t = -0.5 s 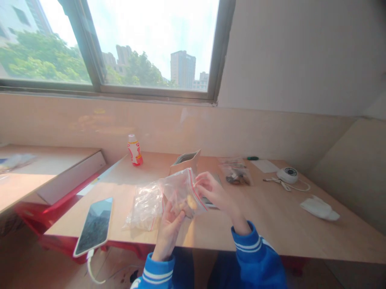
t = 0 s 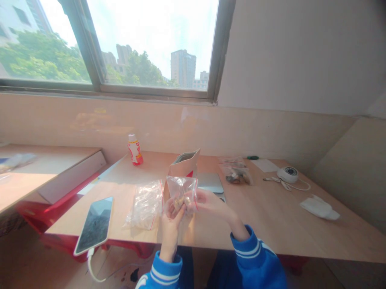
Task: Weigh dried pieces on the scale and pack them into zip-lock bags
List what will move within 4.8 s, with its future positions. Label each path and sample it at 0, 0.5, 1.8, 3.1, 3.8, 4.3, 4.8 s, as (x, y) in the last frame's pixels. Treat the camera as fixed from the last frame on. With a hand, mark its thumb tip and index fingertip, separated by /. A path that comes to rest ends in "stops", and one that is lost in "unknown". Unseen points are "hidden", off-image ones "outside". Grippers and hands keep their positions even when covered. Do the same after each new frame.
clear zip-lock bag: (182, 195) (187, 195) (183, 197) (183, 196) (172, 194) (185, 194) (152, 235)
bunch of tan dried pieces: (182, 203) (183, 203) (193, 165) hidden hidden hidden hidden
left hand: (185, 206)/(178, 195) (186, 206)/(180, 196) (184, 207)/(179, 196) (180, 204)/(179, 196) (168, 202)/(166, 192) (177, 206)/(178, 197) (138, 230)/(139, 216)
right hand: (188, 206)/(185, 202) (186, 207)/(185, 200) (196, 165)/(191, 167) (186, 200)/(187, 201) (193, 168)/(190, 165) (200, 178)/(195, 184) (225, 178)/(225, 173)

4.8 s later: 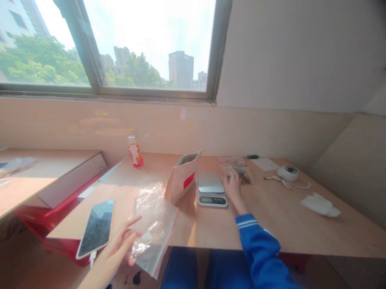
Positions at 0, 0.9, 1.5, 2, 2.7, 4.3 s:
clear zip-lock bag: (154, 237) (147, 204) stops
clear zip-lock bag: (232, 173) (227, 192) (195, 217) (198, 214) (224, 207) (197, 203)
bunch of dark dried pieces: hidden hidden hidden hidden (223, 210) (214, 195)
left hand: (141, 232)/(141, 218) (163, 201)/(166, 199) (192, 208)/(193, 210) (203, 209)/(200, 220) (196, 207)/(203, 204) (188, 203)/(190, 194)
right hand: (226, 177)/(226, 173) (237, 199)/(232, 192) (214, 214)/(202, 218) (205, 213)/(205, 221) (243, 192)/(240, 195) (214, 197)/(214, 191)

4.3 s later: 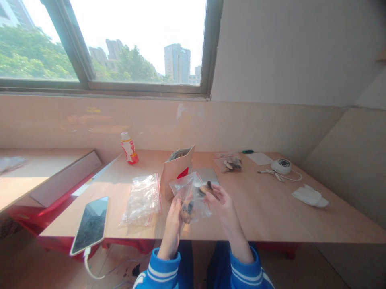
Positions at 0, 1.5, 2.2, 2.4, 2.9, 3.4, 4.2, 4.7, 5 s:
clear zip-lock bag: (191, 198) (175, 190) (178, 194) (177, 187) (181, 189) (179, 189) (179, 191) (178, 195) (173, 191)
bunch of brown dried pieces: (188, 209) (181, 200) (179, 199) (183, 187) (189, 146) hidden hidden hidden hidden
bunch of tan dried pieces: hidden hidden hidden hidden (181, 202) (180, 200) (180, 197) (174, 203) (184, 189)
left hand: (181, 198)/(183, 189) (174, 204)/(169, 187) (178, 203)/(176, 196) (177, 201)/(173, 191) (175, 201)/(173, 192) (172, 201)/(172, 191) (178, 204)/(174, 193) (176, 204)/(170, 197) (171, 202)/(166, 195)
right hand: (206, 192)/(207, 186) (188, 185)/(184, 188) (181, 200)/(177, 193) (184, 193)/(181, 185) (187, 151)/(187, 144) (187, 154)/(179, 150) (182, 202)/(178, 193) (176, 210)/(172, 200) (184, 196)/(181, 191)

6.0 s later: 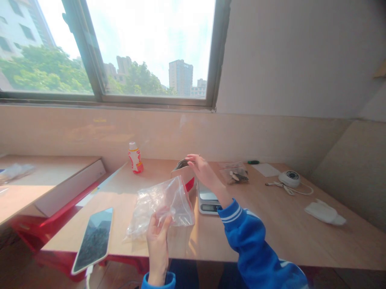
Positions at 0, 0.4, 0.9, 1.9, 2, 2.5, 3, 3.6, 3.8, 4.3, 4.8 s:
clear zip-lock bag: (170, 204) (175, 205) (190, 206) (146, 212) (149, 210) (150, 208) (149, 211) stops
clear zip-lock bag: hidden hidden (236, 173) (236, 173) (236, 172) (239, 179) (219, 228) (204, 224) (198, 224) (197, 229) (201, 220)
left hand: (170, 215)/(165, 205) (174, 216)/(169, 205) (188, 218)/(184, 205) (128, 227)/(121, 214) (138, 216)/(134, 207) (152, 209)/(152, 205) (207, 224)/(208, 220) (200, 217)/(194, 218) (198, 218)/(193, 225) (196, 219)/(190, 232) (203, 219)/(201, 228)
right hand: (190, 162)/(186, 158) (201, 167)/(193, 168) (202, 188)/(196, 194) (229, 183)/(225, 179) (231, 181)/(227, 177) (252, 178)/(250, 169) (221, 202)/(220, 194) (201, 218)/(200, 217) (197, 223)/(197, 222) (194, 232)/(192, 231) (202, 218)/(203, 228)

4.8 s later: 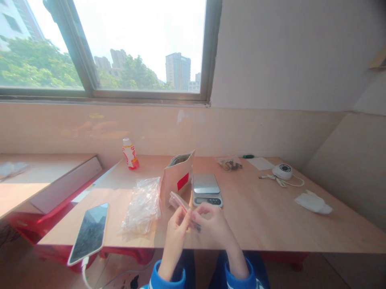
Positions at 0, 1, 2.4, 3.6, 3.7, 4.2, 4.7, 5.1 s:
clear zip-lock bag: (185, 211) (190, 199) (187, 195) (176, 197) (176, 197) (176, 195) (178, 200) (181, 192)
bunch of dark dried pieces: hidden (191, 208) (207, 195) (176, 161) (174, 163) hidden hidden hidden
bunch of brown dried pieces: hidden hidden (187, 206) (176, 210) (176, 210) (176, 207) (177, 208) (187, 200)
left hand: (194, 211)/(192, 219) (193, 214)/(190, 207) (193, 214)/(190, 199) (178, 210)/(175, 194) (179, 211)/(175, 195) (166, 208)/(175, 195) (180, 208)/(178, 201) (182, 211)/(177, 199)
right hand: (194, 210)/(194, 219) (216, 195)/(214, 191) (205, 198)/(205, 191) (180, 163)/(175, 165) (180, 163)/(175, 167) (194, 175)/(189, 179) (183, 211)/(177, 205) (189, 195)/(187, 192)

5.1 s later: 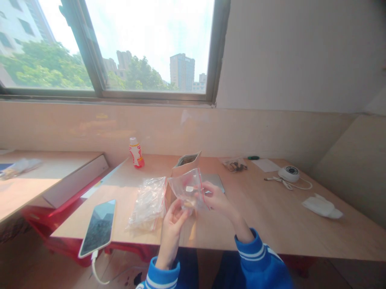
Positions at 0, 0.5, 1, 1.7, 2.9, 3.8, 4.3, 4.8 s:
clear zip-lock bag: (188, 191) (187, 191) (150, 189) (187, 189) (152, 196) (151, 200) stops
clear zip-lock bag: (235, 165) (235, 165) (235, 165) (235, 165) (235, 165) (216, 207) (203, 214) (195, 201)
bunch of brown dried pieces: (193, 199) (205, 182) (188, 158) hidden hidden hidden hidden hidden
left hand: (188, 209)/(183, 198) (185, 210)/(179, 199) (141, 211)/(135, 199) (170, 212)/(166, 196) (152, 202)/(154, 195) (202, 214)/(204, 212) (198, 211)/(198, 218) (199, 207)/(197, 216)
right hand: (195, 194)/(193, 191) (203, 184)/(201, 180) (194, 158)/(188, 155) (196, 168)/(193, 171) (233, 173)/(230, 166) (227, 190)/(225, 186) (212, 196)/(214, 198) (201, 208)/(201, 215)

